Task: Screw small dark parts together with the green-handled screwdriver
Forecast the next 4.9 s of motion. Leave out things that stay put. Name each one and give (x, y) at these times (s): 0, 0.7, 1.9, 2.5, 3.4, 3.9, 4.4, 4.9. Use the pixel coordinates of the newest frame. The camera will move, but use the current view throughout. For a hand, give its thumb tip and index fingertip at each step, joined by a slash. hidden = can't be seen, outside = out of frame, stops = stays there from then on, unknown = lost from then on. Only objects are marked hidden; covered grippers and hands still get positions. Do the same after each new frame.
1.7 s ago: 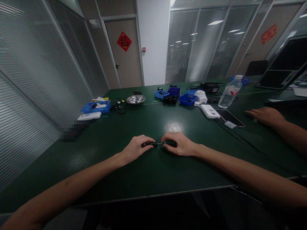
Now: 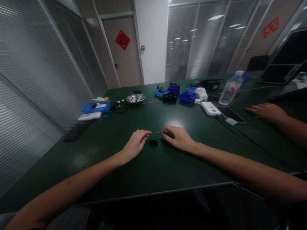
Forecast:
small black plastic part: (153, 142) (153, 143) (91, 130) (90, 129) (137, 133) (152, 138) (154, 139) (154, 140)
left hand: (146, 138)/(152, 134) (151, 145)/(157, 137) (89, 130)/(91, 129) (89, 130)/(91, 128) (137, 135)/(140, 128) (153, 140)/(156, 131) (154, 141)/(157, 137) (154, 142)/(158, 129)
right hand: (164, 136)/(163, 134) (164, 137)/(163, 134) (165, 137)/(163, 134) (165, 137)/(163, 134) (164, 139)/(162, 136) (165, 141)/(162, 137) (163, 142)/(159, 139) (165, 137)/(163, 134)

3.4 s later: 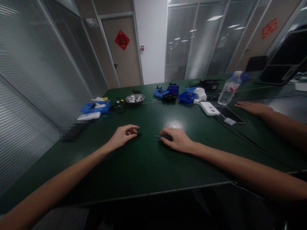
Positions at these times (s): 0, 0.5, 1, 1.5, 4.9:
small black plastic part: (136, 134) (151, 138) (153, 139) (153, 140) (94, 127)
left hand: (136, 135)/(139, 128) (152, 140)/(155, 131) (153, 141)/(156, 137) (153, 142)/(157, 129) (93, 129)/(95, 126)
right hand: (163, 139)/(161, 136) (164, 141)/(161, 137) (161, 143)/(158, 139) (164, 137)/(162, 134) outside/(144, 223)

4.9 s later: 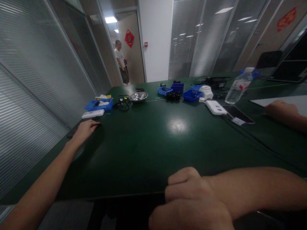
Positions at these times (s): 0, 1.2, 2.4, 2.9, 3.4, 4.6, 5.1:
small dark-handled screwdriver: hidden (175, 137) (175, 132) (178, 127) stops
small black plastic part: (98, 125) (157, 140) (158, 142) (157, 130) (154, 123) (95, 127) (95, 127)
left hand: (97, 126)/(99, 123) (158, 142)/(160, 137) (158, 143)/(161, 133) (158, 132)/(159, 131) (154, 125)/(155, 123) (96, 130)/(98, 126) (95, 128)/(97, 126)
right hand: outside/(148, 224) (172, 140)/(169, 138) (171, 132)/(169, 133) (174, 127)/(172, 128) stops

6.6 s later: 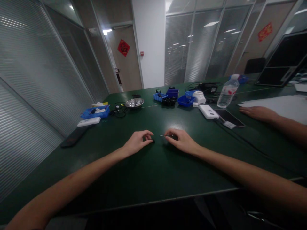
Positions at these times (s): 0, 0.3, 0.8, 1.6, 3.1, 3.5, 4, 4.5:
small black plastic part: (150, 140) (155, 141) (156, 142) (157, 143) (91, 131) stops
left hand: (152, 141)/(153, 136) (157, 142)/(159, 134) (157, 143)/(159, 140) (158, 145)/(159, 132) (91, 131)/(92, 132) (90, 132)/(92, 131) (91, 133)/(93, 131) (91, 134)/(91, 133)

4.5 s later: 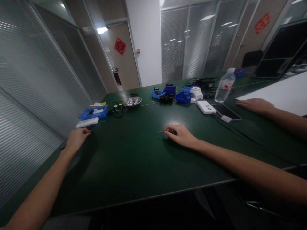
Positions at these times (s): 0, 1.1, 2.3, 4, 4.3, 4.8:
small dark-handled screwdriver: (171, 132) (168, 138) (168, 134) stops
small black plastic part: (89, 133) (152, 141) (155, 143) (91, 134) stops
left hand: (90, 134)/(90, 134) (154, 142)/(156, 139) (157, 146)/(158, 135) (92, 135)/(93, 133) stops
right hand: (166, 133)/(165, 133) (166, 141)/(163, 140) (165, 136)/(164, 134) stops

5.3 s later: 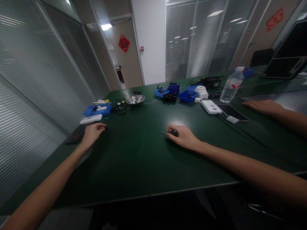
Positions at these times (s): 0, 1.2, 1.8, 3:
small dark-handled screwdriver: (172, 132) (170, 139) (168, 138) (174, 131)
small black plastic part: (104, 128) (155, 138) (158, 139) (95, 129)
left hand: (106, 130)/(107, 127) (156, 140)/(160, 138) (158, 143)/(162, 137) (95, 130)/(97, 128)
right hand: (168, 135)/(167, 133) (168, 141)/(165, 139) (166, 141)/(163, 138) (170, 134)/(169, 132)

